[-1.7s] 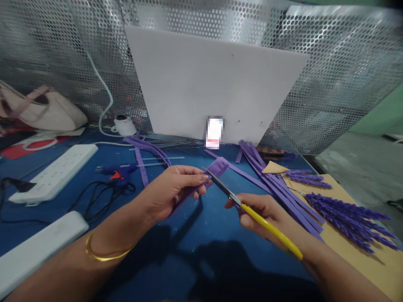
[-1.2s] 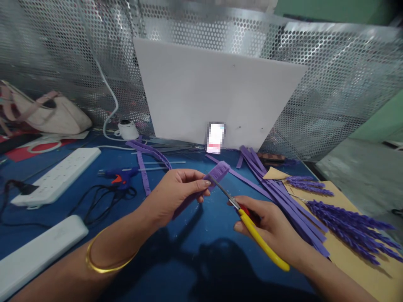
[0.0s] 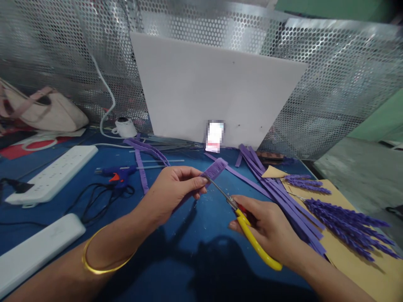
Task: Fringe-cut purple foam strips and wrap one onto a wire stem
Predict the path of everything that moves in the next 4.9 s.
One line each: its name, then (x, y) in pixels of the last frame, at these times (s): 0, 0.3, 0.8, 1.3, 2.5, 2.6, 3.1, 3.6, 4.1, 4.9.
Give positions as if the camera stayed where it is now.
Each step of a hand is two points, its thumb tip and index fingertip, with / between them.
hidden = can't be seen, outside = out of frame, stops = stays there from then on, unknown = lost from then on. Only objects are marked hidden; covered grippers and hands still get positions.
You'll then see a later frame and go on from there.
yellow-handled scissors: (239, 214) (240, 216) (243, 259) (241, 270) (243, 271) (243, 270) (244, 269) (245, 271) stops
folded purple foam strip: (215, 169) (215, 170) (222, 205) (225, 213) (224, 210) (224, 210) (222, 206) (217, 199) (223, 206) (224, 210)
left hand: (213, 181)/(209, 184) (214, 183)/(210, 185) (215, 223)/(212, 225) (210, 233)/(210, 240) (209, 231)/(209, 235) (209, 229)/(209, 233) (207, 226)/(207, 230) (206, 221)/(203, 224) (208, 228)/(208, 233) (209, 231)/(210, 236)
right hand: (228, 224)/(232, 217) (226, 226)/(231, 221) (231, 268)/(235, 259) (229, 282)/(228, 257) (232, 289)/(230, 257) (232, 290)/(231, 257) (233, 291)/(231, 257) (233, 291)/(232, 255) (231, 289)/(230, 256) (231, 288)/(229, 265)

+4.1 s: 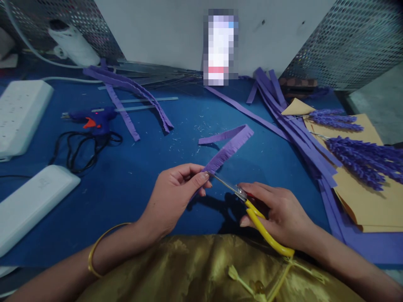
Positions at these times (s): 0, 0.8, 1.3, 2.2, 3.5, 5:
folded purple foam strip: (230, 148) (232, 153) (233, 154) (233, 156) (229, 150) (232, 155)
left hand: (212, 173)/(212, 177) (213, 175)/(214, 180) (212, 176)/(214, 184) (215, 178)/(213, 186) (212, 175)/(211, 179) (213, 178)/(211, 187)
right hand: (237, 219)/(236, 193) (238, 221)/(234, 200) (238, 221)/(234, 197) (238, 222)/(234, 202) (240, 223)/(235, 199) (238, 224)/(234, 208)

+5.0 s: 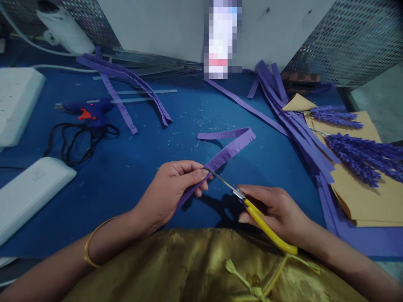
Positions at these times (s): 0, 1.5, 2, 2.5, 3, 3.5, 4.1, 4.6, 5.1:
left hand: (212, 172)/(210, 181) (212, 171)/(211, 175) (212, 169)/(210, 173) (211, 168)/(211, 174) (211, 170)/(211, 182) (212, 169)/(211, 179) (213, 170)/(211, 176) (210, 169)/(209, 170) (211, 168)/(211, 171)
right hand: (236, 218)/(233, 203) (236, 214)/(233, 190) (235, 213)/(233, 192) (235, 213)/(232, 194) (235, 215)/(233, 193) (235, 214)/(232, 196) (235, 214)/(234, 193) (236, 216)/(233, 190) (236, 214)/(232, 194)

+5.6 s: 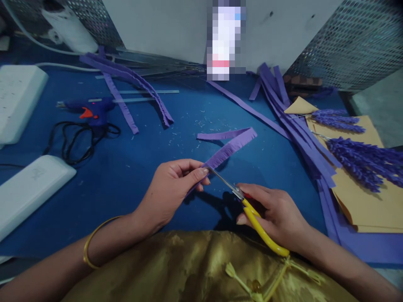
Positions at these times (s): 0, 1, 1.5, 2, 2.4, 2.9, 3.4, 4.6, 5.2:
right hand: (235, 217)/(233, 195) (236, 218)/(233, 201) (238, 219)/(239, 212) (236, 219)/(234, 194) (237, 220)/(234, 198) (237, 218)/(233, 195) (237, 219)/(233, 199) (236, 219)/(233, 195) (236, 219)/(233, 195)

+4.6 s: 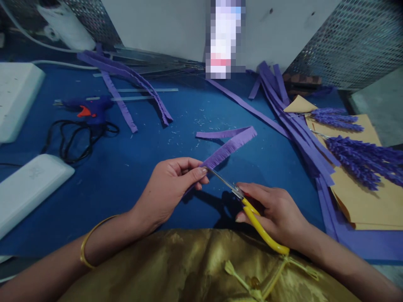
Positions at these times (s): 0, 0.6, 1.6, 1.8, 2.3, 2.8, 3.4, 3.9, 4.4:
yellow-handled scissors: (246, 202) (246, 203) (247, 203) (247, 203) (247, 202) (246, 202) (246, 203) (242, 201) (246, 193)
folded purple foam strip: (229, 147) (229, 148) (231, 150) (231, 150) (228, 147) (229, 147) (230, 147) (227, 149) (229, 138)
left hand: (211, 169)/(209, 172) (212, 169)/(209, 173) (210, 170)/(209, 177) (212, 169)/(211, 175) (210, 168)/(209, 172) (210, 169)/(210, 172) (209, 166)/(209, 172) (210, 166)/(208, 175) (218, 157)/(209, 161)
right hand: (235, 217)/(232, 194) (235, 217)/(232, 193) (237, 217)/(233, 199) (235, 215)/(233, 198) (236, 217)/(233, 191) (236, 218)/(232, 192) (235, 217)/(232, 195) (229, 211)/(235, 203) (233, 203)/(243, 199)

